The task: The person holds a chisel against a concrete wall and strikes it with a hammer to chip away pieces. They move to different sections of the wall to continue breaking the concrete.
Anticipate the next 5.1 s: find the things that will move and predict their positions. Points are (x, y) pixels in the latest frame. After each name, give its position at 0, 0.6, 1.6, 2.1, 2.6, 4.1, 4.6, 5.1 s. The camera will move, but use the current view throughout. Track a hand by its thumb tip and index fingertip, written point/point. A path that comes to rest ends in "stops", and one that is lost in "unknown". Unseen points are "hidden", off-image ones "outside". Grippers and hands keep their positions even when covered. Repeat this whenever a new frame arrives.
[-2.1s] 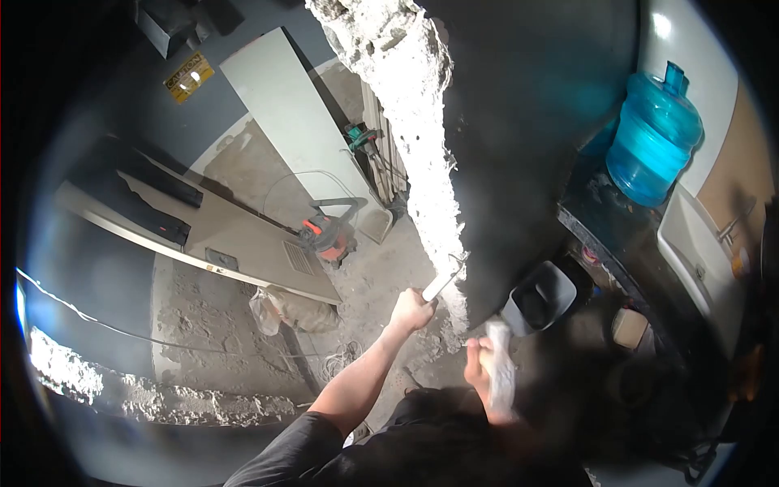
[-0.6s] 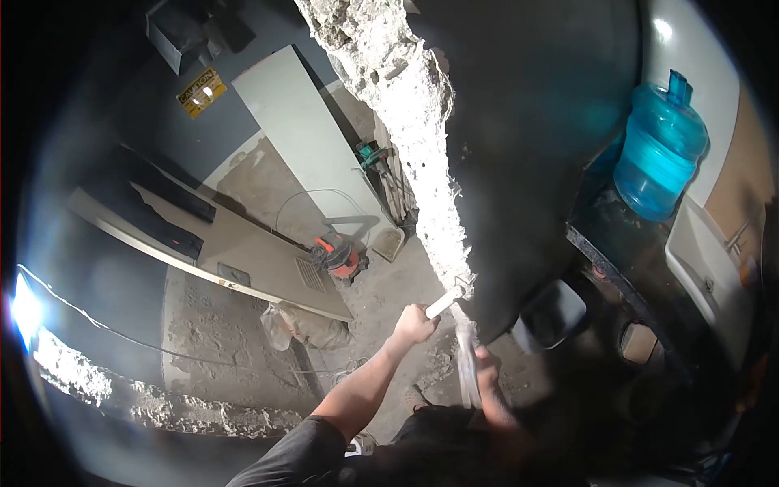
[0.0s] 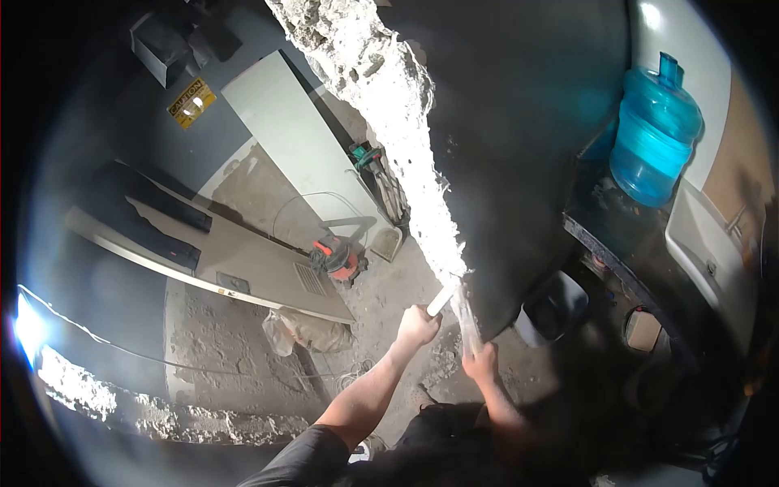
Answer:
claw hammer with wooden handle: (469, 326) (463, 328) (466, 340) (499, 380) (492, 355) (468, 370) (492, 378) (498, 395)
white-handled chisel: (439, 301) (439, 298) (405, 305) (418, 329) (442, 305) stops
left hand: (437, 314)/(431, 318) (434, 313)/(428, 317) (411, 332)/(406, 334) (414, 343)/(407, 344) (435, 316)/(428, 316) stops
right hand: (464, 349)/(472, 345) (462, 345)/(466, 345) (467, 365)/(479, 370) (498, 401)/(506, 406) (482, 376)/(488, 384) (465, 371)/(470, 373) (473, 364)/(475, 365) (468, 361)/(473, 364)

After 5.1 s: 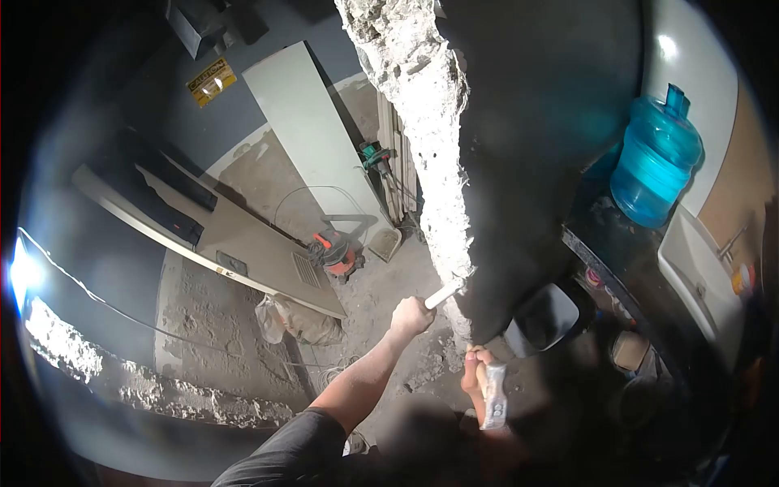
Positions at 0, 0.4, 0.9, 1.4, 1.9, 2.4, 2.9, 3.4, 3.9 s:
claw hammer with wooden handle: (491, 390) (481, 371) (470, 331) (475, 327) (490, 336) (491, 340) (492, 337) (481, 334) (484, 332)

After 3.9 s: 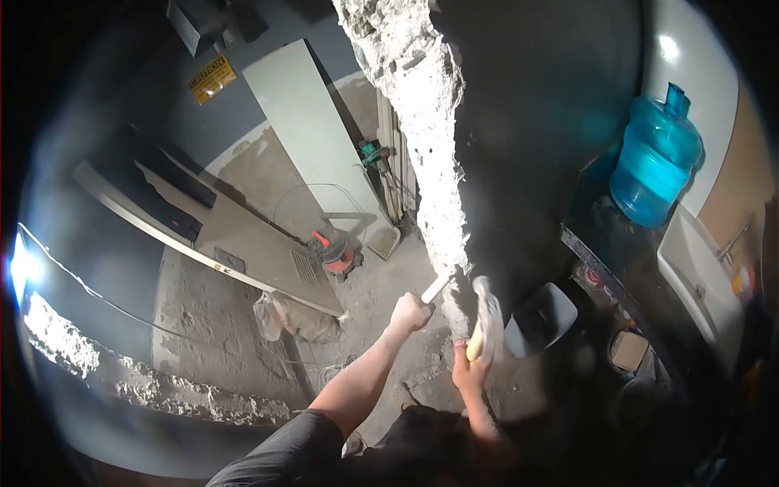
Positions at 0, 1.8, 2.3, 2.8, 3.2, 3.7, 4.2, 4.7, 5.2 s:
claw hammer with wooden handle: (481, 330) (445, 329) (432, 347) (450, 323) (449, 316) (451, 326) (482, 366) (508, 377) (498, 354)
white-handled chisel: (435, 289) (431, 287) (428, 285) (428, 286) (428, 287) (423, 281) (442, 309) (451, 297) (433, 312)
left hand: (432, 306)/(422, 309) (425, 297)/(421, 301) (422, 298)/(419, 302) (422, 298)/(417, 302) (423, 299)/(417, 304) (418, 297)/(412, 301) (436, 319)/(429, 319) (444, 311)/(439, 313) (435, 321)/(429, 323)
right hand: (457, 344)/(461, 351) (449, 347)/(456, 350) (438, 340)/(444, 344) (446, 340)/(455, 340) (448, 339)/(452, 341) (448, 349)/(456, 354) (472, 391)/(481, 397) (479, 358)/(483, 359) (475, 360)/(481, 359)

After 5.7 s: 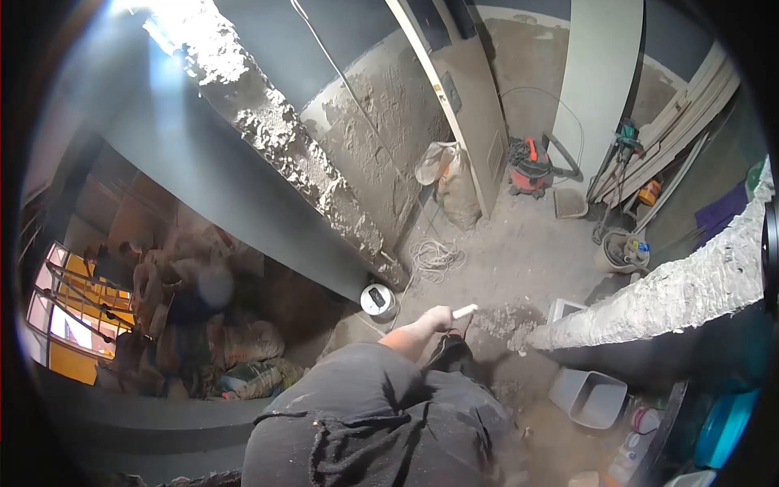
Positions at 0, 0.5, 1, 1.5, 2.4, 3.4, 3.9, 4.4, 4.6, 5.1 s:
claw hammer with wooden handle: hidden hidden hidden hidden (569, 447) (590, 392) (585, 397) (561, 450) (571, 413) (573, 412)
white-handled chisel: (463, 312) (448, 317) (493, 345) (524, 335) (617, 339) (617, 335) (618, 335) (605, 324) (599, 285) (616, 298)
left hand: (448, 324)/(446, 323) (443, 327)/(438, 327) (481, 351)/(476, 350) (510, 340)/(513, 331) (605, 339)/(605, 325) (604, 330)/(599, 322) (604, 331)/(597, 323) (597, 319)/(594, 310) (589, 289)/(589, 277) (600, 304)/(599, 316)
right hand: (504, 438)/(504, 444) (498, 448)/(496, 454) (485, 457)/(482, 464) (499, 457)/(491, 458) (574, 417)/(565, 422) (581, 386)/(578, 387) (575, 384)/(570, 385) (580, 410)/(577, 412) (553, 415)/(550, 419) (544, 422)/(544, 426)

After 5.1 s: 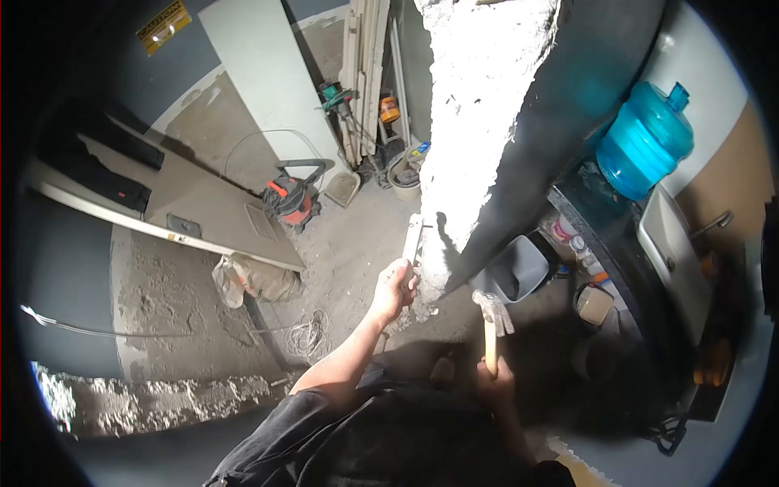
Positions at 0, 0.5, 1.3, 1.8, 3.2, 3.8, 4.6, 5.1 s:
claw hammer with wooden handle: (491, 331) (450, 305) (458, 323) (482, 321) (489, 317) (482, 342) (484, 318) (481, 283)
white-handled chisel: (411, 241) (426, 238) (430, 235) (429, 236) (437, 274) (440, 256) (438, 254) (441, 250)
left hand: (404, 262)/(417, 266) (415, 254)/(413, 257) (412, 257)/(407, 252) (413, 258)/(407, 255) (428, 288)/(421, 282) (437, 269)/(428, 265) stops
right hand: (481, 363)/(487, 362) (428, 338)/(426, 340) (406, 303)/(412, 303) (413, 301)/(425, 301) (476, 346)/(469, 351) (468, 335)/(475, 333) (471, 330)/(471, 329) (472, 316)/(465, 324)

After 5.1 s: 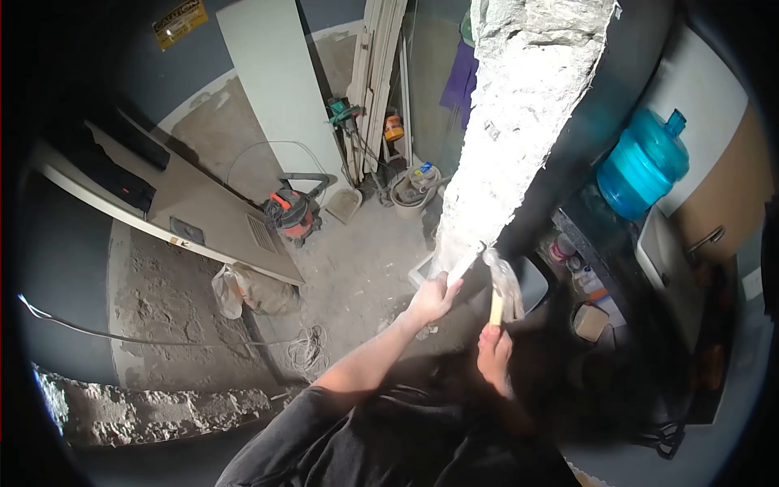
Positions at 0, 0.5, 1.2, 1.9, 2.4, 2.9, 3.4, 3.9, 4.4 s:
claw hammer with wooden handle: (500, 298) (496, 335) (468, 321) (509, 319) (529, 310) (544, 317) (502, 321) (388, 267) (440, 266)
white-handled chisel: (461, 267) (375, 348) (417, 305) (423, 263) (438, 265) (366, 384) (379, 282) (337, 199) (398, 174)
left hand: (460, 282)/(446, 287) (380, 362)/(373, 362) (422, 320)/(416, 314) (444, 275)/(430, 268) (449, 277)/(445, 280) (380, 380)/(365, 395) (373, 295)/(385, 304) (334, 198)/(339, 207) (387, 169)/(394, 184)
right hand: (493, 328)/(484, 337) (503, 354)/(505, 362) (484, 349)/(485, 351) (512, 348)/(504, 355) (526, 337)/(523, 343) (531, 327)/(532, 327) (482, 326)/(485, 326) (391, 271)/(401, 269) (415, 260)/(426, 262)

